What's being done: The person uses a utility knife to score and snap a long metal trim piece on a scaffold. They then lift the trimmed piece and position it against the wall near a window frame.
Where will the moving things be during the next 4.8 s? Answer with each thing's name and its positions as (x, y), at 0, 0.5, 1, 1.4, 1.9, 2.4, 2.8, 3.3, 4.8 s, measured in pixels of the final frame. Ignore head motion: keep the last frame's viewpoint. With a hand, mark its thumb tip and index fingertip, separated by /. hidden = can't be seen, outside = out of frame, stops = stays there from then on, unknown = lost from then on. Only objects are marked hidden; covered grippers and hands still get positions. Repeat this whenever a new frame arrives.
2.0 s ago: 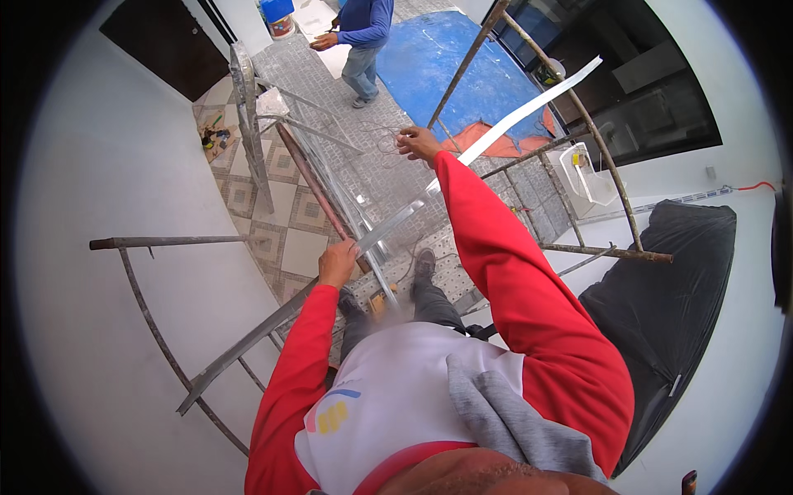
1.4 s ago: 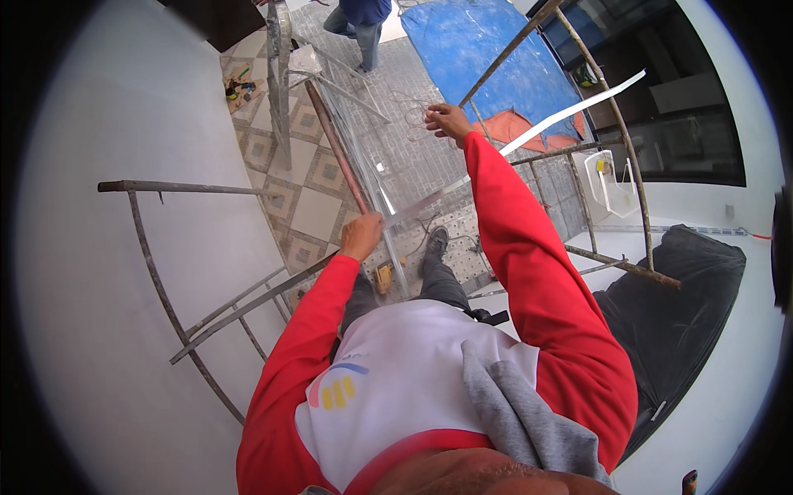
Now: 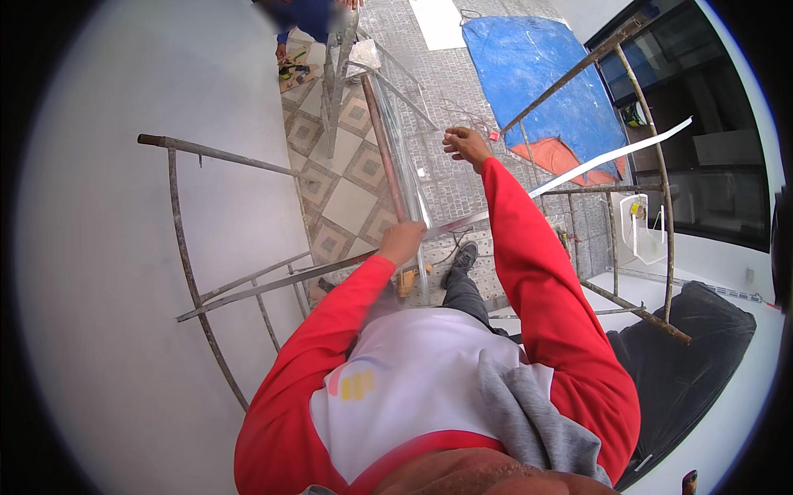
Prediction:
long silver metal trim: (429, 233) (423, 235) (412, 249) (402, 255) (403, 258) (399, 254) (426, 234) (427, 229) (438, 223)
red and tan handled pliers: hidden hidden hidden hidden (273, 93) (375, 129) (553, 227) (499, 252) (508, 236)
left hand: (421, 233)/(420, 231) (424, 231)/(422, 230) (430, 235)/(428, 235) (431, 237)/(433, 236) (434, 239)/(438, 235) (426, 237)/(431, 236) (424, 234)/(428, 227) (419, 232)/(423, 224) (439, 225)/(440, 215)
right hand: (444, 134)/(445, 134) (382, 147)/(382, 145) (323, 164)/(328, 156) (285, 149)/(291, 136) (259, 104)/(267, 93) (272, 87)/(286, 90) (563, 253)/(541, 220) (493, 277)/(493, 264) (502, 255)/(511, 257)

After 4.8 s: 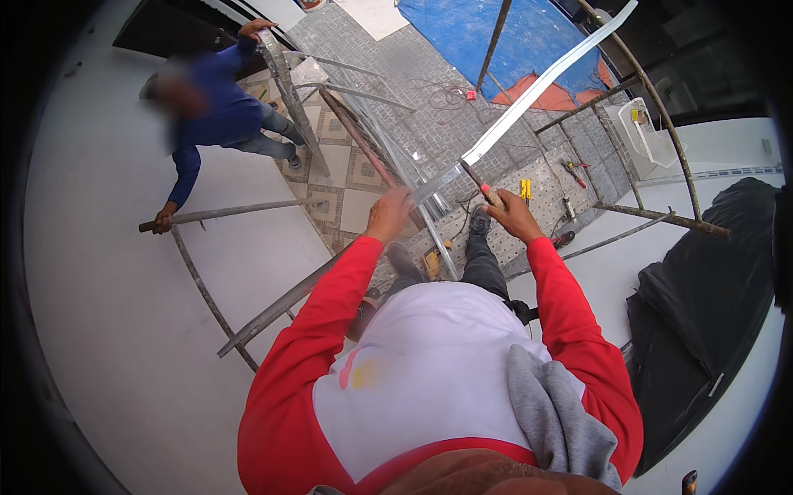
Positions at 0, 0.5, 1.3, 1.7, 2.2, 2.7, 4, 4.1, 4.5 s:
long silver metal trim: (409, 200) (427, 194) (443, 180) (441, 176) (441, 170) (449, 171) (446, 168) (446, 168) (439, 164)
red and tan handled pliers: (483, 187) (484, 189) (477, 192) (476, 193) (475, 186) (485, 183) (484, 173) stops
left hand: (410, 201)/(409, 192) (457, 166)/(455, 163) (459, 166)/(454, 166) (456, 162)/(450, 165) (454, 157)/(445, 162) (463, 157)/(456, 157) (458, 145)/(450, 149) (458, 144)/(449, 149) (449, 143)/(446, 153)
right hand: (484, 208)/(496, 206) (484, 212)/(496, 207) (479, 213)/(488, 204) (478, 211)/(485, 202) (476, 205)/(481, 190) (485, 203)/(490, 188) (486, 195)/(488, 171) (486, 194)/(487, 171) (482, 187)/(482, 168)

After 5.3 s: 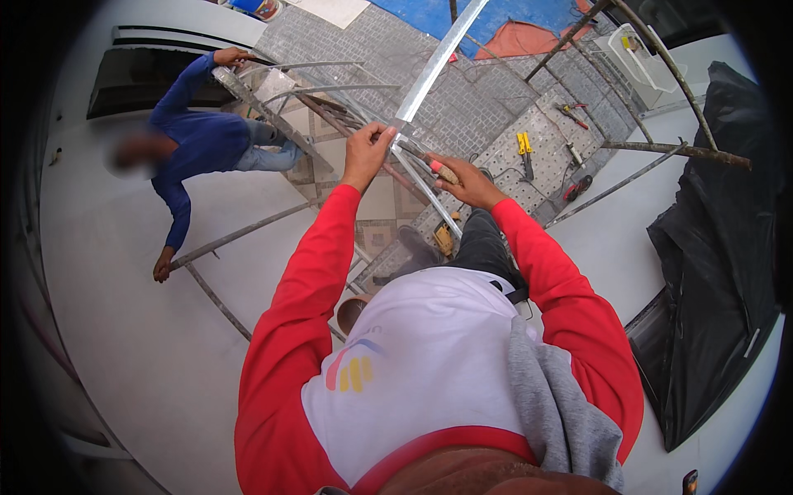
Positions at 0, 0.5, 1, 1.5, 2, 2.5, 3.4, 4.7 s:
long silver metal trim: (387, 148) (389, 149) (385, 147) (387, 150) (380, 148) (383, 142) (396, 148) (370, 217)
red and tan handled pliers: (431, 162) (429, 166) (428, 160) (434, 148) (427, 146) (424, 158) (434, 170) (489, 114)
left hand: (392, 129)/(389, 138) (394, 129)/(390, 139) (388, 129)/(390, 135) (391, 128)/(395, 136) (383, 125)/(387, 130) (388, 126)/(388, 133) (405, 129)/(404, 125) (356, 250)/(350, 242)
right hand: (436, 183)/(429, 153) (428, 178)/(431, 169) (429, 173)/(429, 161) (439, 164)/(438, 146) (433, 162)/(430, 142) (427, 166)/(425, 155) (438, 183)/(436, 164) (485, 133)/(490, 114)

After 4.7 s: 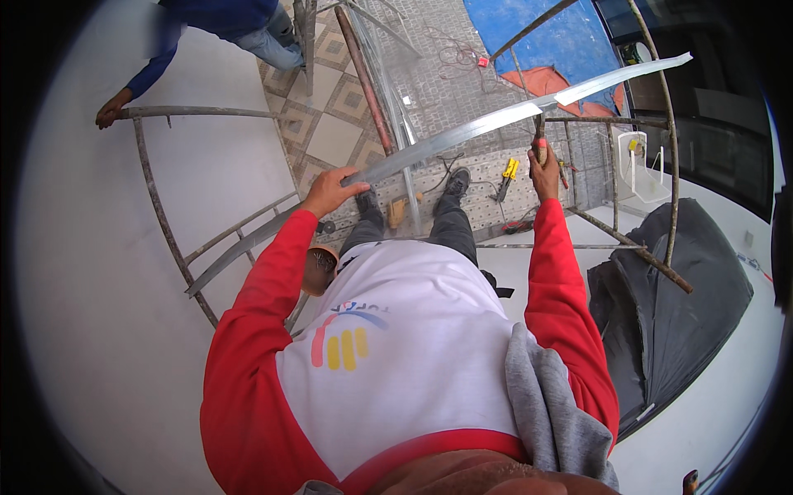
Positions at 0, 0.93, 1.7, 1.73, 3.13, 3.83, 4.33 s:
long silver metal trim: (396, 162) (417, 159) (401, 176) (406, 173) (404, 166) (393, 163) (390, 164)
red and tan handled pliers: (540, 141) (524, 164) (404, 211) (403, 212) (408, 199) (396, 201) (394, 199)
left hand: (366, 186)/(358, 175) (373, 180)/(369, 177) (377, 181)/(378, 177) (378, 179)/(378, 175) (385, 169)/(392, 159) (378, 165)/(382, 158) (379, 162)/(378, 159)
right hand: (529, 152)/(539, 141) (515, 181)/(523, 165) (397, 235)/(410, 215) (398, 232)/(410, 212) (399, 221)/(412, 203) (383, 233)/(397, 206) (384, 231)/(389, 213)

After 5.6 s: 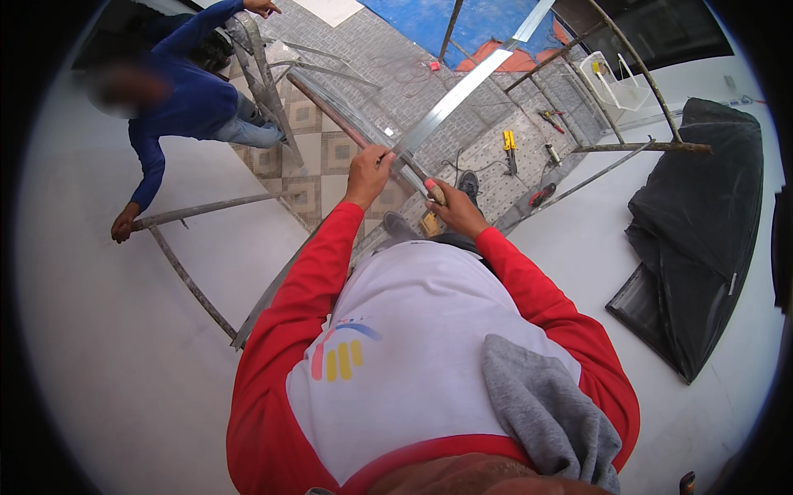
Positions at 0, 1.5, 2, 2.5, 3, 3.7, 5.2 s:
left hand: (392, 154)/(388, 154) (387, 149)/(390, 156) (385, 143)/(382, 147) (387, 144)/(383, 147) (387, 144)/(385, 149) (389, 138)/(392, 136) (393, 140)/(393, 141)
right hand: (425, 209)/(426, 182) (427, 188)/(426, 168) (415, 197)/(414, 166) (414, 206)/(410, 173) (416, 201)/(412, 172) (418, 197)/(416, 164) (414, 202)/(415, 178)

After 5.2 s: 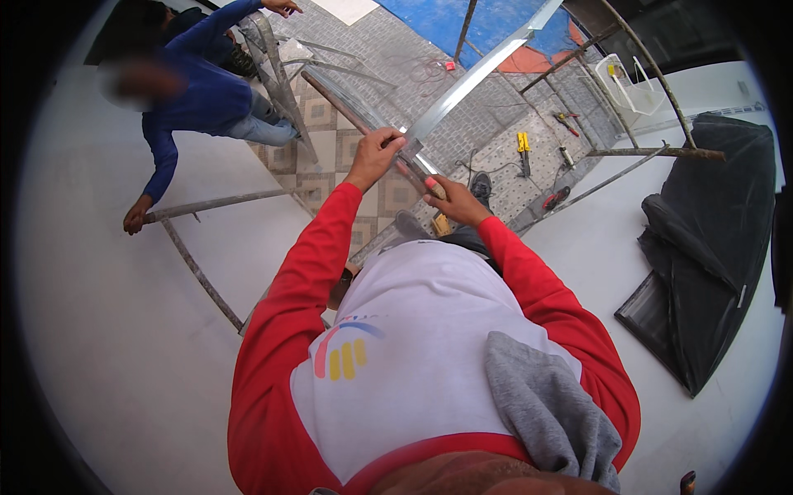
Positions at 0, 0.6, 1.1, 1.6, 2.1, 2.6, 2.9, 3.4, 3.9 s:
long silver metal trim: (409, 139) (408, 138) (406, 136) (405, 136) (396, 149) (379, 181) (402, 156) (393, 160) (412, 163)
red and tan handled pliers: (426, 178) (427, 176) (433, 166) (431, 166) (441, 162) (483, 132) (495, 117) (499, 122) (434, 205)
left hand: (402, 140)/(402, 140) (399, 138)/(399, 139) (398, 139)/(398, 140) (396, 138)/(396, 137) (344, 167)/(349, 174) (330, 236)/(334, 238) (342, 227)/(344, 240) (358, 201)/(357, 215) (386, 187)/(381, 194)
right hand: (421, 202)/(423, 178) (422, 198)/(424, 174) (432, 187)/(436, 167) (428, 182)/(434, 167) (439, 181)/(442, 169) (479, 150)/(481, 143) (492, 136)/(493, 129) (495, 140)/(496, 132) (433, 227)/(435, 202)

